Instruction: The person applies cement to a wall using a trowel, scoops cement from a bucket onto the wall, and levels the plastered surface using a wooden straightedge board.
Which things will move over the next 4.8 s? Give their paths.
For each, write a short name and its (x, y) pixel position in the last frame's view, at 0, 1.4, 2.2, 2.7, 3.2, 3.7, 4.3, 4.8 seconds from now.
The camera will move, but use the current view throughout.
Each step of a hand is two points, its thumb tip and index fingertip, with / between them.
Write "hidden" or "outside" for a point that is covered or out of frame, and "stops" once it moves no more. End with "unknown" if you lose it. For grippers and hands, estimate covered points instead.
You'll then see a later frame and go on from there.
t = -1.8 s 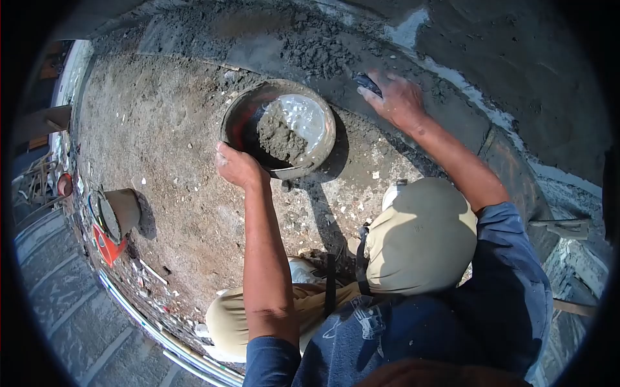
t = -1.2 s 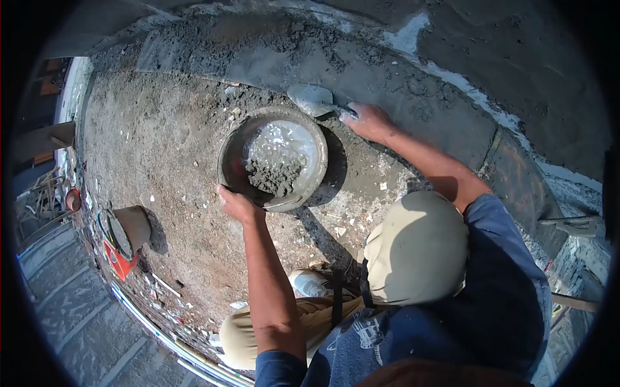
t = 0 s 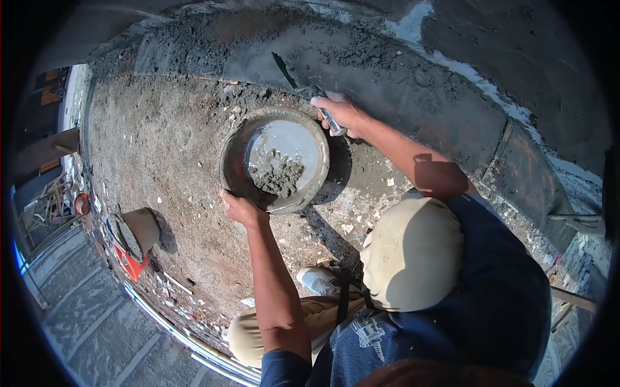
cement-coated black mortar bucket: (275, 161) (275, 159) (281, 151) (283, 154) (282, 151) (281, 153) (283, 151) (286, 150)
steel trowel with dark handle: (298, 85) (405, 94) (424, 85) (387, 117) (442, 130) (444, 137) (432, 95) (393, 101)
left hand: (221, 190)/(232, 182) (220, 189)/(235, 187) (221, 179)/(232, 175) (222, 182)/(237, 181) (222, 180)/(236, 178) (222, 182)/(234, 181) (223, 180)/(233, 176) (224, 176)/(234, 171)
right hand: (313, 99)/(315, 106) (416, 115)/(410, 119) (438, 111)/(447, 99) (418, 153)/(420, 133) (468, 148)/(473, 134) (466, 161)/(475, 150) (442, 114)/(453, 106) (419, 138)/(426, 119)

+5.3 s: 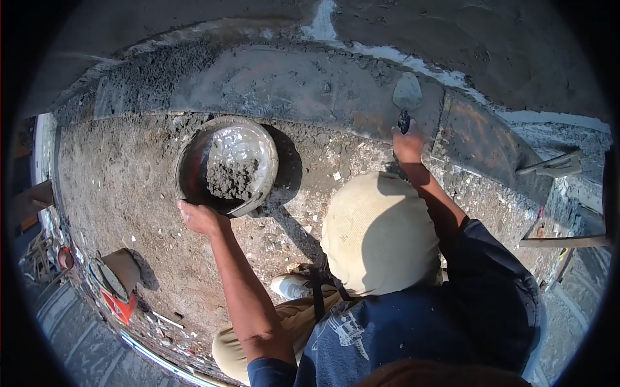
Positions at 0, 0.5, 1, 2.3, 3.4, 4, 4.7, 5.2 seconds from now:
cement-coated black mortar bucket: (227, 167) (228, 166) (227, 167) (215, 184) (217, 180) (212, 188) (215, 184) (217, 182)
steel trowel with dark handle: (407, 99) (350, 85) (350, 90) (212, 177) (220, 187) (207, 202) (237, 175) (205, 183)
left hand: (176, 200)/(193, 196) (177, 201)/(190, 196) (177, 203)/(188, 199) (184, 218)/(194, 205) stops
right hand: (394, 127)/(406, 120) (359, 127)/(368, 103) (370, 100)/(376, 87) (225, 172)/(223, 157) (231, 188)/(231, 168) (220, 193)/(222, 190) (250, 171)/(256, 160) (214, 171)/(216, 158)

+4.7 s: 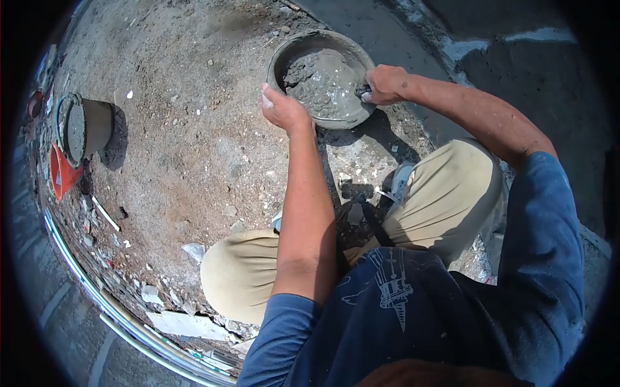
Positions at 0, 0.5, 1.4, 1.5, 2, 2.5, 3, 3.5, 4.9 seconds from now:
steel trowel with dark handle: (349, 87) (330, 68) (332, 47) (333, 80) (337, 99) (323, 59) (352, 93) (323, 77) (348, 83)
left hand: (263, 87)/(273, 84) (261, 88)/(270, 86) (261, 89)/(268, 86) (261, 87)/(268, 84) (260, 92)/(269, 87) (259, 90)/(270, 87) (260, 89)/(272, 85) (259, 91)/(270, 88) (272, 91)/(272, 102)
right hand: (369, 93)/(376, 89) (357, 66)/(363, 59) (365, 52)/(364, 43) (352, 84)/(360, 74) (362, 98)/(362, 90) (370, 54)/(370, 53) (368, 93)/(370, 89) (347, 82)/(352, 74) (392, 89)/(391, 80)

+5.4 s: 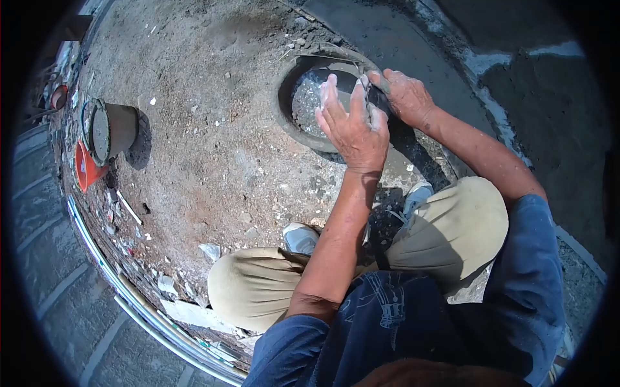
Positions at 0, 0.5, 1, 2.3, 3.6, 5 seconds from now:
cement-coated black mortar bucket: (325, 99) (331, 101) (374, 171) hidden hidden hidden
steel trowel with dark handle: (368, 77) (360, 63) (447, 106) hidden hidden hidden
left hand: (370, 112)/(355, 83) (329, 136)/(324, 130) (348, 233)/(338, 211) unknown
right hand: (389, 93)/(375, 77) (404, 82)/(392, 68) (529, 144)/(507, 108) unknown

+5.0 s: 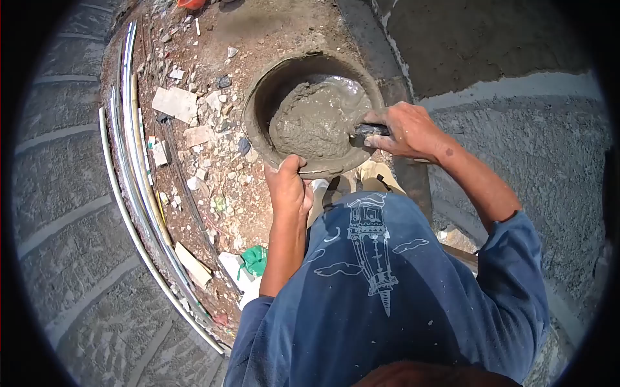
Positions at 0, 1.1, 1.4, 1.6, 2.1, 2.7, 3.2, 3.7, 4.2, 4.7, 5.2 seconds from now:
cement-coated black mortar bucket: (314, 114) (337, 117) (338, 112) (311, 137) (296, 164) (372, 121) (365, 134) (345, 137) (367, 136) (336, 156) (344, 141)
steel trowel with dark handle: (344, 133) (483, 38) (365, 129) (324, 155) (386, 145) (456, 93) (383, 145) hidden (401, 144) (468, 158) hidden
left hand: (301, 157)/(286, 137) (318, 157)/(315, 151) (322, 157)/(308, 139) (295, 185)/(278, 163) (279, 203)/(281, 204) (349, 156)/(345, 150) (339, 172)/(334, 156) (321, 176)/(320, 175) (340, 173)/(334, 162) (302, 197)/(301, 206) (316, 179)/(309, 166)
right hand: (375, 141)/(371, 119) (521, 90)/(523, 69) (391, 144)/(382, 126) (367, 167)/(359, 142) (421, 158)/(407, 153) (487, 124)/(480, 108) (427, 180)/(421, 145) unknown

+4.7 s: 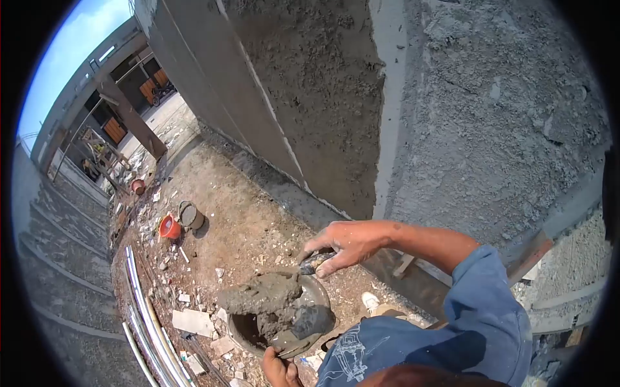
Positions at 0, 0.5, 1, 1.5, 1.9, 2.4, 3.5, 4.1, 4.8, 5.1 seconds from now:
cement-coated black mortar bucket: (281, 317) (293, 307) (286, 312) (268, 339) (289, 338) (306, 333) (271, 356) (291, 342) (277, 365) (263, 365)
steel trowel with dark handle: (273, 288) (352, 57) (301, 327) (247, 340) outside (318, 320) (185, 315) (298, 170) (298, 366) (271, 372)
left hand: (274, 347)/(275, 352) (287, 336)/(282, 331) (283, 342)/(270, 331) (273, 368)/(269, 363) (293, 362)/(295, 364) (302, 365)/(295, 356) (283, 375)/(285, 372) (293, 371)/(287, 365) outside/(267, 380) outside/(263, 386)
right hand: (323, 278)/(306, 263) (418, 76)/(417, 66) (322, 322)/(311, 312) (292, 325)/(281, 309) (458, 23)/(455, 35) (346, 319)/(334, 314) (236, 293)/(226, 267) (385, 196)/(374, 165) (314, 363)/(301, 354) (298, 367)/(285, 356)

